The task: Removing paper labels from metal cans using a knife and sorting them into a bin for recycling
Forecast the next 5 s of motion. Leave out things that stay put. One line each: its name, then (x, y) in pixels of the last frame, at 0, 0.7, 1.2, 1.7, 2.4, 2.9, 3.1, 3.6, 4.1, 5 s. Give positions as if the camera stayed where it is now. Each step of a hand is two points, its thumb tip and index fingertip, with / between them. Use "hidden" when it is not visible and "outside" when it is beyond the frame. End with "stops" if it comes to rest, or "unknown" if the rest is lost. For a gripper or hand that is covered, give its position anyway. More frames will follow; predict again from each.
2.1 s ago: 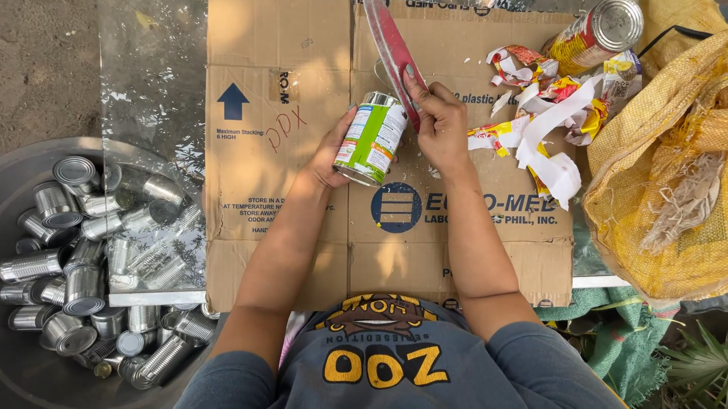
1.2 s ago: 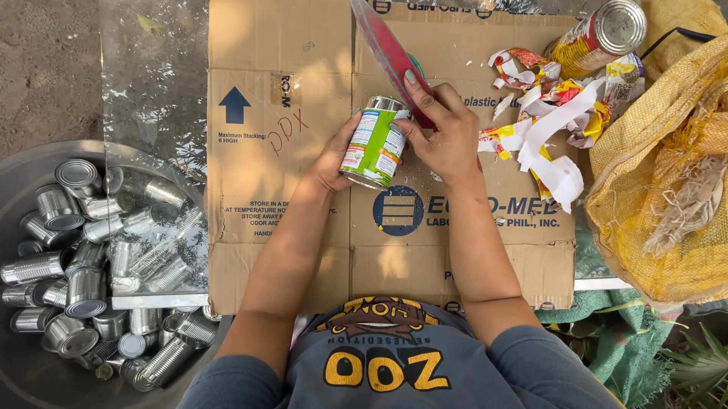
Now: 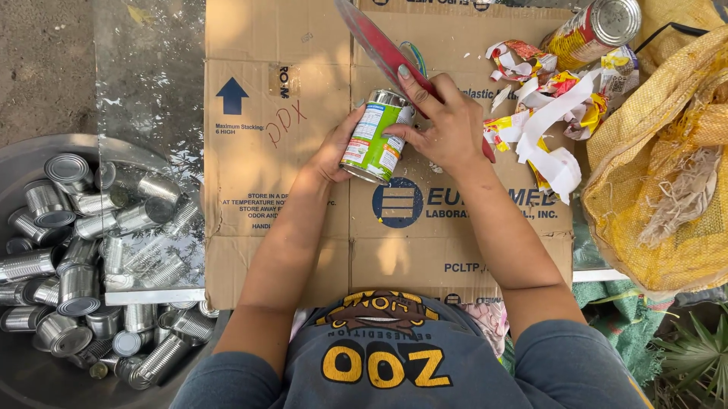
tin can with green label: (377, 137) (375, 136) (374, 138) (378, 129) (373, 146) (375, 146) (374, 143) (378, 142) (377, 136) (372, 112)
red knife: (407, 77) (402, 80) (399, 86) (448, 72) (395, 89) (399, 85) (389, 99) (407, 83) (451, 71) (447, 102)
left hand: (360, 109)/(381, 119) (359, 107)/(383, 116) (363, 102)/(376, 120) (357, 107)/(378, 92) (359, 108)/(377, 127) (362, 109)/(378, 129) (362, 105)/(380, 123) (364, 109)/(384, 121) (357, 107)/(378, 89) (353, 111)/(370, 106)
right hand: (382, 131)/(400, 71) (383, 126)/(402, 75) (386, 124)/(393, 87) (458, 108)/(463, 62) (375, 147)/(385, 96) (377, 136)/(389, 93) (378, 132)/(382, 104) (385, 134)/(400, 90) (462, 102)/(465, 55) (403, 114)/(384, 104)

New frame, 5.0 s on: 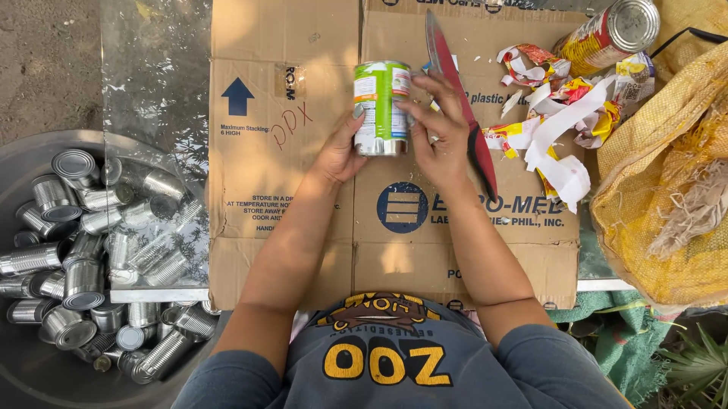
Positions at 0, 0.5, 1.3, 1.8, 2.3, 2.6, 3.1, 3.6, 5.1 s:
tin can with green label: (381, 109) (372, 101) (376, 107) (368, 111) (360, 116) (365, 114) stops
long white, blue and green label strip: hidden hidden hidden hidden (396, 129) (401, 129) (405, 133) (406, 121) (423, 128)
left hand: (362, 108)/(379, 103) (382, 112)/(367, 88) (382, 117)/(369, 99) (372, 123)/(356, 96) (355, 126)/(349, 91) (363, 126)/(353, 91) (356, 124)/(353, 96) (360, 122)/(358, 97) (348, 117)/(356, 88)
right hand: (413, 112)/(393, 102) (396, 127)/(400, 120) (411, 120)/(413, 120) (422, 117)/(423, 118) (407, 128)/(406, 133) (409, 126)/(410, 128) (403, 130)/(405, 131) (393, 129)/(397, 131) (396, 132)/(399, 122)

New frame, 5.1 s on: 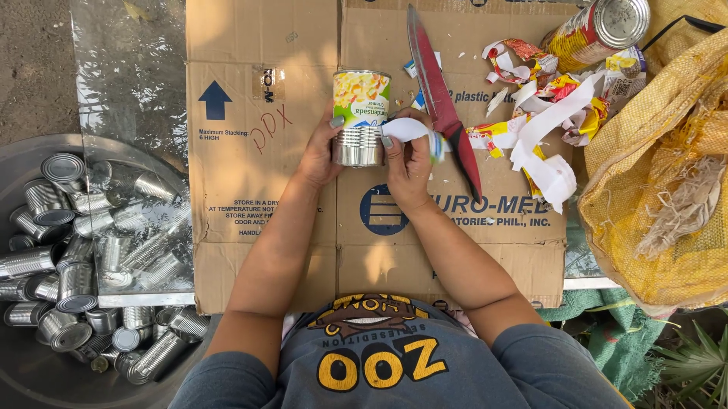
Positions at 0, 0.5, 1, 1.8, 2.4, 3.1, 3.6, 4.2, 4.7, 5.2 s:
long white, blue and green label strip: (414, 131) (425, 138) (432, 134) (453, 101) (458, 124) (426, 166) (459, 146) (455, 115) (424, 130) (434, 82)
left hand: (340, 120)/(348, 89) (346, 129)/(349, 94) (341, 123)/(351, 99) (350, 130)/(356, 101) (360, 137)/(357, 98) (374, 157)/(365, 110) (369, 149)/(364, 109) (336, 113)/(352, 105) (341, 115)/(354, 109) (347, 121)/(354, 104)
right hand: (387, 135)/(389, 125) (382, 135)/(388, 126) (390, 137)/(389, 129) (384, 132)/(398, 115) (397, 130)/(401, 117) (397, 126)/(400, 129) (418, 123)/(414, 119) (384, 139)/(391, 122) (388, 129)/(404, 139) (382, 136)/(382, 118)

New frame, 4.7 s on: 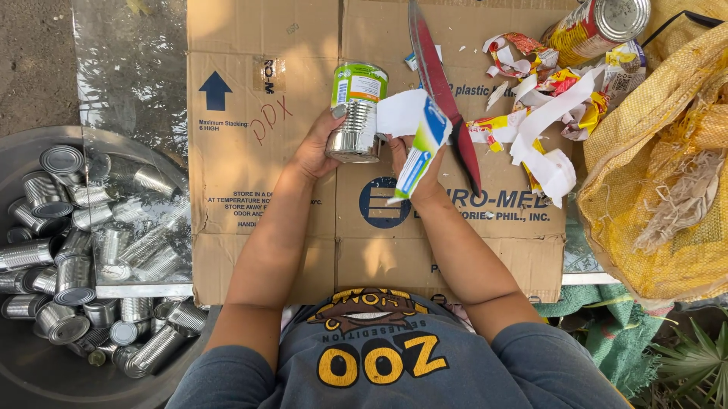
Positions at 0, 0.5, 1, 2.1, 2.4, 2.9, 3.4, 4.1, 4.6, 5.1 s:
tin can with green label: (357, 112) (356, 111) (364, 120) (359, 115) (361, 115) (359, 114) (364, 115) (355, 104) (349, 96) (354, 86)
long white, blue and green label strip: (425, 127) (440, 78) (433, 151) (411, 169) (396, 167) (410, 172) (399, 160) (464, 130) (418, 55) (409, 71)
left hand: (341, 111)/(354, 105) (347, 117)/(355, 100) (360, 126)/(359, 98) (369, 141)/(348, 94) (377, 143)/(350, 95) (377, 138)/(348, 94) (380, 139)/(347, 87) (345, 107)/(352, 83) (329, 99)/(358, 80) (336, 113)/(333, 78)
right hand: (389, 125)/(405, 136) (383, 132)/(384, 115) (412, 110)/(406, 111) (384, 128)/(389, 116) (388, 125)/(391, 119) (387, 126)/(391, 113) (397, 122)/(404, 123) (402, 112)/(402, 110) (416, 101)/(453, 68) (446, 116)/(471, 84)

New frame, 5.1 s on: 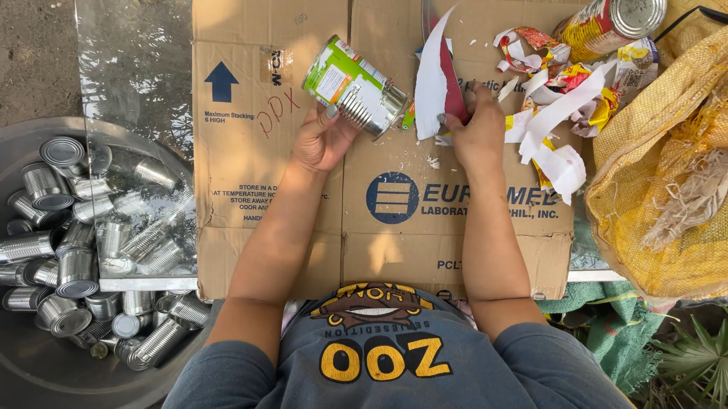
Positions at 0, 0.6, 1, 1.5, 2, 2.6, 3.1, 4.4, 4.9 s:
tin can with green label: (355, 87) (371, 97) (392, 110) (397, 121) (398, 121) (400, 123) stops
red knife: (455, 93) (501, 76) (451, 71) (420, 58) (424, 54) (426, 64) (435, 60) (430, 67) (425, 70)
left hand: (337, 114)/(334, 79) (314, 100)/(353, 76) (330, 138)/(395, 91) (378, 106)/(407, 105) (380, 106)/(411, 107) (383, 105)/(411, 106) (383, 103)/(414, 105) (388, 99)/(415, 101) (389, 100)/(414, 100)
right hand: (445, 119)/(471, 88) (497, 88)/(503, 76) (455, 83)/(454, 68) (440, 67)/(447, 66) (442, 63)/(448, 67) (446, 77)/(451, 84) (451, 69)/(458, 75) (449, 78)/(456, 84) (449, 85)/(455, 91)

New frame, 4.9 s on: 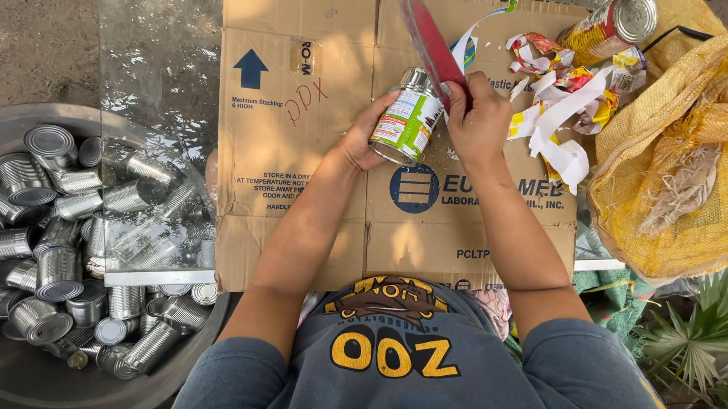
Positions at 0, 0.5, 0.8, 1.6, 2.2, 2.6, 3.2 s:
red knife: (440, 65) (475, 73) (479, 74) (431, 75) (431, 74) (432, 76) (437, 77)
right hand: (455, 84)/(461, 90) (484, 96)/(487, 103) (477, 100)/(490, 93) (443, 94)/(449, 69) (446, 96)/(451, 74) (446, 105)/(448, 79) (450, 109)/(452, 86)

